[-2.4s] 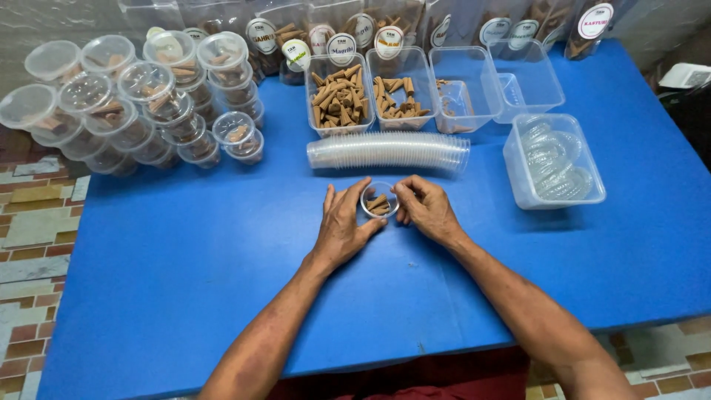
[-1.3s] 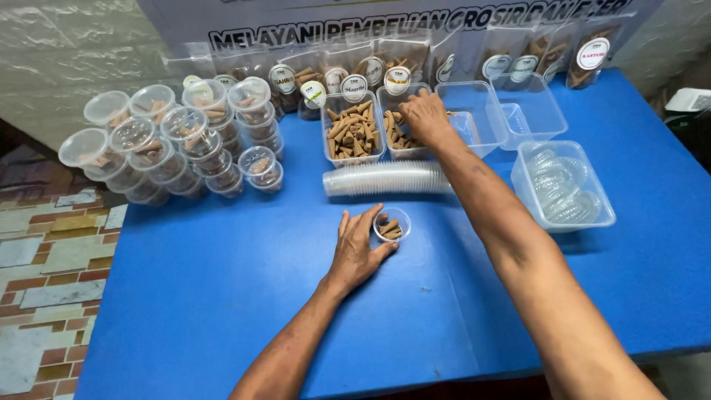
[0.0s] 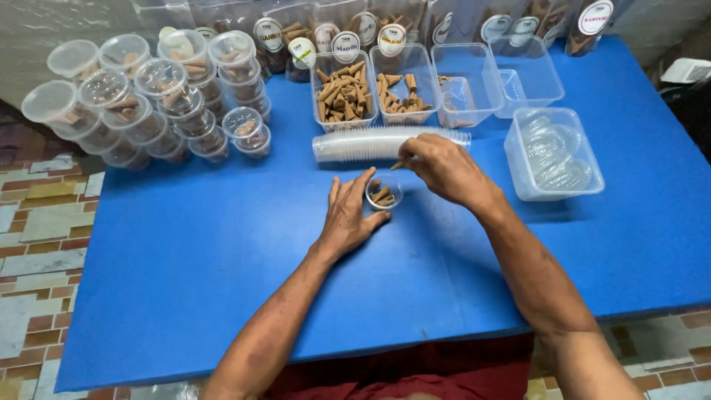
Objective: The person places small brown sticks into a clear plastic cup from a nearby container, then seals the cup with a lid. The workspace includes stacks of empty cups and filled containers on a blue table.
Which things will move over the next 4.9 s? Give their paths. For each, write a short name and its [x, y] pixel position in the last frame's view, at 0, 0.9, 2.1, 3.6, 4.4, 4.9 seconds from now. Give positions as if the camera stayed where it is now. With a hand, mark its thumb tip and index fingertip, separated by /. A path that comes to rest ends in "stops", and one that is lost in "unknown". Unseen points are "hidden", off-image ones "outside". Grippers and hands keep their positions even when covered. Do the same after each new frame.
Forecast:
small clear plastic cup: [383, 193] [383, 195] [383, 199] [390, 198] [399, 195] [399, 196]
left hand: [389, 219]/[375, 168] [390, 221]/[375, 172] [387, 223]/[375, 171] [389, 220]/[377, 182] [396, 218]/[388, 181] [397, 219]/[389, 183]
right hand: [406, 162]/[405, 158] [397, 180]/[396, 179] [405, 188]/[402, 172] [412, 216]/[405, 176] [565, 144]/[574, 140] [570, 131]/[582, 125]

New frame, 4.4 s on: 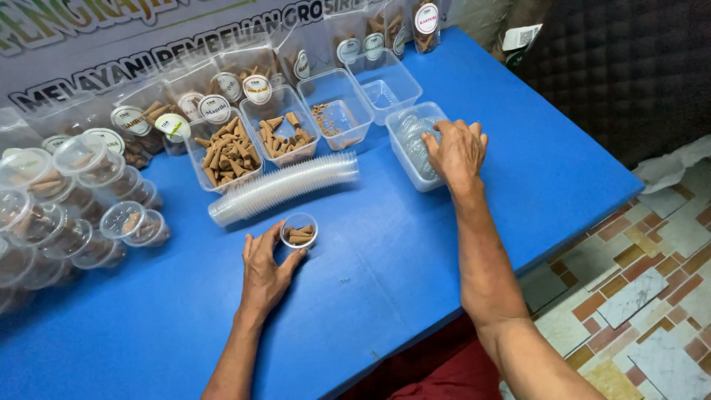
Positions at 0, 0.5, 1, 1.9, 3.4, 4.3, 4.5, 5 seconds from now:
round clear plastic lid: hidden hidden hidden hidden [294, 211] [295, 258] stops
left hand: [305, 253]/[285, 222] [306, 254]/[286, 223] [305, 255]/[286, 224] [305, 257]/[287, 227] [265, 255]/[272, 234] [294, 260]/[293, 257] [288, 258]/[285, 258] [289, 258]/[284, 262]
right hand: [427, 135]/[433, 129] [424, 123]/[432, 115] [434, 131]/[434, 127] [407, 141]/[410, 133] [309, 224]/[301, 224] [300, 264]/[301, 261] [302, 259]/[305, 255] [302, 257]/[305, 252]

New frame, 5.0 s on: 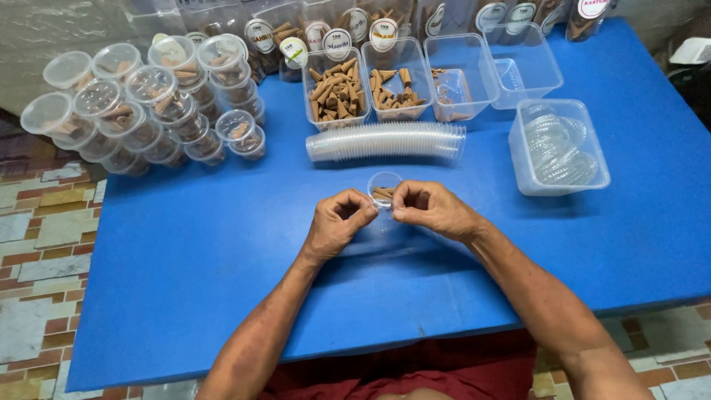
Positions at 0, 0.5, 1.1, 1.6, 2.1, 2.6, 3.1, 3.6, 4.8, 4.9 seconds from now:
round clear plastic lid: [383, 214] [390, 221] [392, 222] [393, 228] [391, 229] [389, 228] [387, 211] [385, 206] [389, 192] [389, 192]
left hand: [377, 210]/[370, 213] [385, 221]/[376, 222] [383, 225]/[376, 224] [387, 231]/[383, 229] [386, 232]/[380, 230] [384, 232]/[378, 230] [377, 212]/[376, 213] [379, 210]/[375, 210] [384, 223]/[369, 180] [385, 221]/[370, 179]
right hand: [390, 214]/[394, 211] [393, 211]/[396, 214] [397, 213]/[403, 217] [395, 219]/[401, 223] [390, 223]/[396, 228] [383, 221]/[390, 226] [394, 208]/[395, 206] [390, 206]/[391, 202] [399, 203]/[408, 187] [399, 202]/[407, 183]

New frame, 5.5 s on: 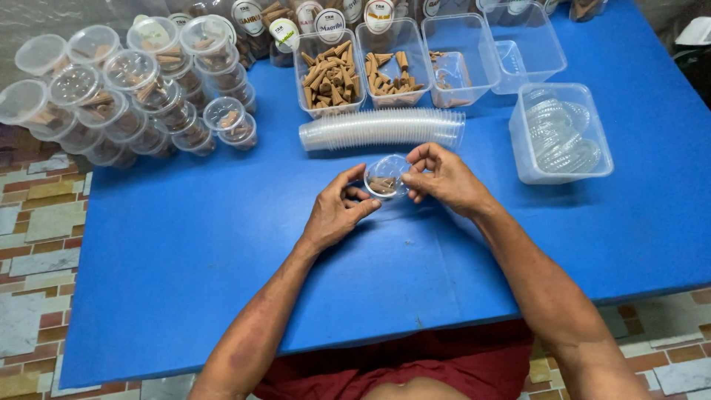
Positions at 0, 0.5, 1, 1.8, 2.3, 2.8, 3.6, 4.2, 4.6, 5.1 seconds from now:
small clear plastic cup: [382, 181] [382, 183] [382, 179] [371, 174] [368, 174] [366, 175] [368, 177] [373, 177] [372, 179] [370, 187]
round clear plastic lid: [391, 174] [383, 179] [383, 176] [371, 171] [368, 170] [366, 172] [368, 174] [373, 177] [372, 181] [370, 188]
left hand: [379, 205]/[360, 166] [381, 201]/[366, 167] [384, 202]/[370, 160] [374, 193]/[356, 154] [374, 192]/[354, 153] [368, 190]/[353, 156] [372, 192]/[357, 157] [364, 186]/[355, 158] [362, 183]/[359, 160] [359, 183]/[360, 164]
right hand: [403, 179]/[409, 158] [394, 187]/[398, 165] [391, 183]/[397, 165] [378, 190]/[390, 167] [376, 191]/[387, 171] [385, 181]/[389, 172] [379, 185]/[388, 167] [383, 188]/[390, 163] [382, 187]/[387, 162] [380, 196]/[383, 168]

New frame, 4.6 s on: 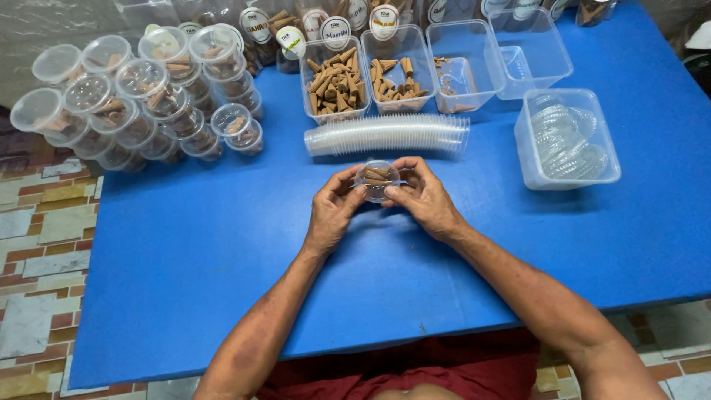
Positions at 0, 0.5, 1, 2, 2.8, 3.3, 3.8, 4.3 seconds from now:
small clear plastic cup: [377, 180] [375, 188] [373, 191] [384, 198] [380, 189] [379, 178] [377, 175] [373, 174]
round clear plastic lid: [377, 182] [375, 189] [373, 192] [384, 195] [380, 187] [379, 176] [377, 173] [373, 171]
left hand: [367, 185]/[364, 161] [363, 184]/[365, 165] [355, 180]/[361, 169] [378, 192]/[381, 176] [368, 185]/[368, 167] [368, 185]/[362, 162] [379, 195]/[361, 159] [383, 197]/[358, 157]
right hand: [387, 188]/[392, 164] [384, 197]/[387, 170] [383, 200]/[386, 172] [383, 183]/[382, 176] [379, 187]/[385, 163] [383, 188]/[391, 158] [383, 184]/[388, 152] [382, 191]/[385, 148]

